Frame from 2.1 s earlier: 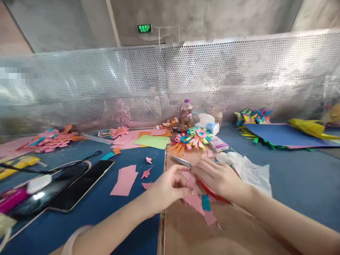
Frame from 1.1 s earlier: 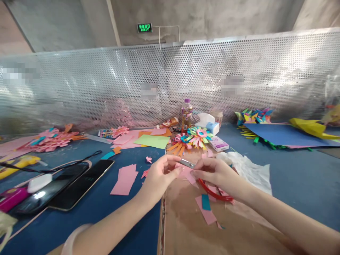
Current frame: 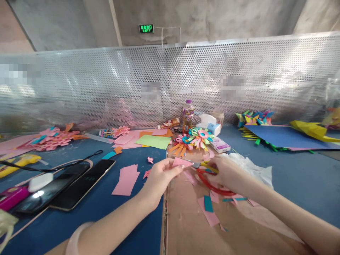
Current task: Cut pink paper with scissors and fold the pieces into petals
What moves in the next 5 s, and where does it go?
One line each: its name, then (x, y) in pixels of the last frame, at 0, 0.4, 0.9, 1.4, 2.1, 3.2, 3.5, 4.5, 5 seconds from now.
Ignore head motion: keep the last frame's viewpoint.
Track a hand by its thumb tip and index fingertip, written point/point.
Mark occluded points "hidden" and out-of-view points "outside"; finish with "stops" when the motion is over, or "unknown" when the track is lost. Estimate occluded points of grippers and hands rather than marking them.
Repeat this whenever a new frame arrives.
red and yellow handled scissors: (200, 167) (189, 158) (194, 158) (213, 151) (208, 166) stops
small folded pink paper: (182, 163) (202, 190) (208, 199) (169, 151) stops
left hand: (183, 165)/(184, 166) (208, 197)/(209, 195) (212, 205)/(212, 204) (171, 153)/(172, 152) (170, 151)/(168, 154) (170, 151)/(169, 153) stops
right hand: (206, 173)/(210, 172) (194, 170)/(192, 164) (198, 172)/(198, 157) (214, 160)/(222, 168) (215, 178)/(215, 182) stops

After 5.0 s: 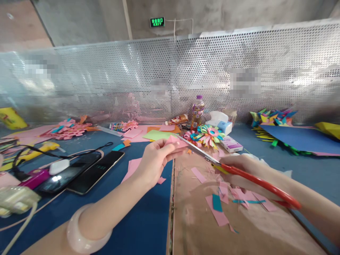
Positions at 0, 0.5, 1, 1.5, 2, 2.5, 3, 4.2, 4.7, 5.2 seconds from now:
red and yellow handled scissors: (219, 164) (219, 164) (219, 164) (220, 165) (220, 165) (220, 165) (220, 165) (221, 158) (214, 166) (216, 163)
small folded pink paper: (178, 143) (178, 143) (178, 143) (178, 143) (178, 143) (178, 143) (177, 144) (180, 144) (170, 145) (167, 146)
left hand: (178, 145)/(176, 146) (178, 145)/(177, 146) (179, 145)/(178, 146) (179, 145)/(179, 145) (178, 145)/(178, 145) (178, 145)/(177, 146) (178, 145)/(178, 145) (181, 147)/(182, 145) (172, 139)/(170, 140) (170, 138)/(170, 134)
right hand: (227, 176)/(227, 180) (228, 177)/(228, 181) (227, 177)/(227, 181) (229, 177)/(229, 180) (229, 178)/(234, 181) (228, 177)/(236, 180) (228, 178)/(237, 181) (222, 168)/(230, 173) (222, 173)/(223, 175) (229, 177)/(220, 163)

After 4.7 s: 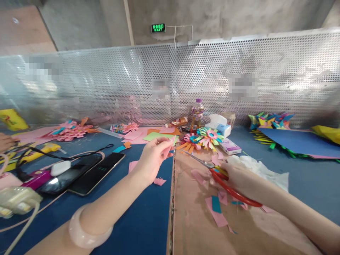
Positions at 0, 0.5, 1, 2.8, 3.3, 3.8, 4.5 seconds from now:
red and yellow handled scissors: (214, 168) (215, 165) (215, 148) (215, 177) stops
small folded pink paper: (171, 147) (168, 147) (177, 142) (185, 156) (186, 157) stops
left hand: (173, 141)/(170, 142) (171, 140)/(171, 136) (172, 142)/(169, 140) (181, 149)/(182, 153) (181, 149)/(183, 154) (181, 149)/(183, 156) (181, 151)/(182, 158)
right hand: (221, 175)/(223, 177) (228, 179)/(219, 165) (215, 172)/(217, 158) (207, 186)/(219, 198) (209, 189)/(216, 198) (210, 187)/(220, 196) (206, 186)/(219, 197)

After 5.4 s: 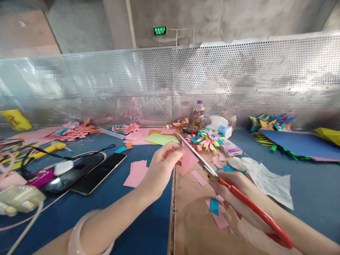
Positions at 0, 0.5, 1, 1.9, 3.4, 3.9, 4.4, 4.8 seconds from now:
red and yellow handled scissors: (217, 178) (217, 178) (215, 169) (216, 163) stops
small folded pink paper: (188, 159) (187, 158) (165, 144) (198, 177) (198, 175) (197, 173) (201, 173) (202, 175)
left hand: (184, 150)/(184, 157) (184, 150)/(184, 156) (163, 137)/(164, 142) (199, 169)/(200, 168) (197, 174)/(200, 168) (196, 172)/(201, 168) (206, 180)/(209, 174) (202, 180)/(207, 180)
right hand: (207, 186)/(223, 198) (205, 183)/(223, 196) (219, 178)/(224, 182) (209, 168)/(208, 176) (206, 174)/(208, 174) (206, 182)/(197, 178) (206, 177)/(206, 171) (206, 176)/(207, 176)

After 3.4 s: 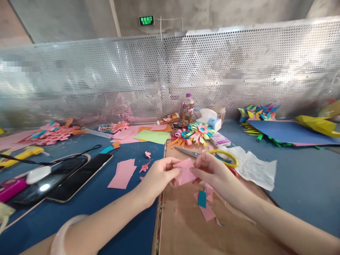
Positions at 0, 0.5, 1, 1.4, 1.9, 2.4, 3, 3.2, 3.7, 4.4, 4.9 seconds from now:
left hand: (184, 170)/(187, 164) (183, 168)/(188, 164) (191, 176)/(195, 169) (188, 176)/(194, 176) (190, 171)/(191, 171) (189, 168)/(190, 170) (190, 169)/(190, 170) (189, 169)/(190, 167) (189, 170)/(190, 166) (188, 169)/(192, 166) (188, 171)/(183, 154)
right hand: (193, 169)/(195, 170) (193, 178)/(183, 175) (192, 173)/(193, 167) (192, 172)/(194, 172) (192, 169)/(194, 175) (194, 165)/(196, 175) (193, 166)/(195, 175) (193, 166)/(195, 174) (193, 165)/(196, 174) (190, 168)/(194, 174) (187, 176)/(194, 183)

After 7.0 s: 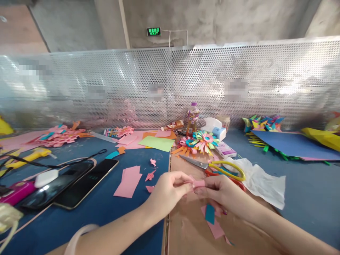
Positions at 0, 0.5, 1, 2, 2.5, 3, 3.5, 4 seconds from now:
left hand: (197, 184)/(198, 186) (197, 184)/(197, 181) (195, 182)/(196, 182) (191, 176)/(192, 176) (191, 175)/(191, 176) (195, 180)/(194, 180) (199, 185)/(198, 181) (193, 181)/(195, 173)
right hand: (198, 189)/(199, 200) (194, 188)/(199, 201) (192, 189)/(199, 208) (196, 185)/(197, 198) (200, 183)/(205, 201) (197, 187)/(196, 181) (197, 189)/(193, 174) (203, 180)/(194, 172)

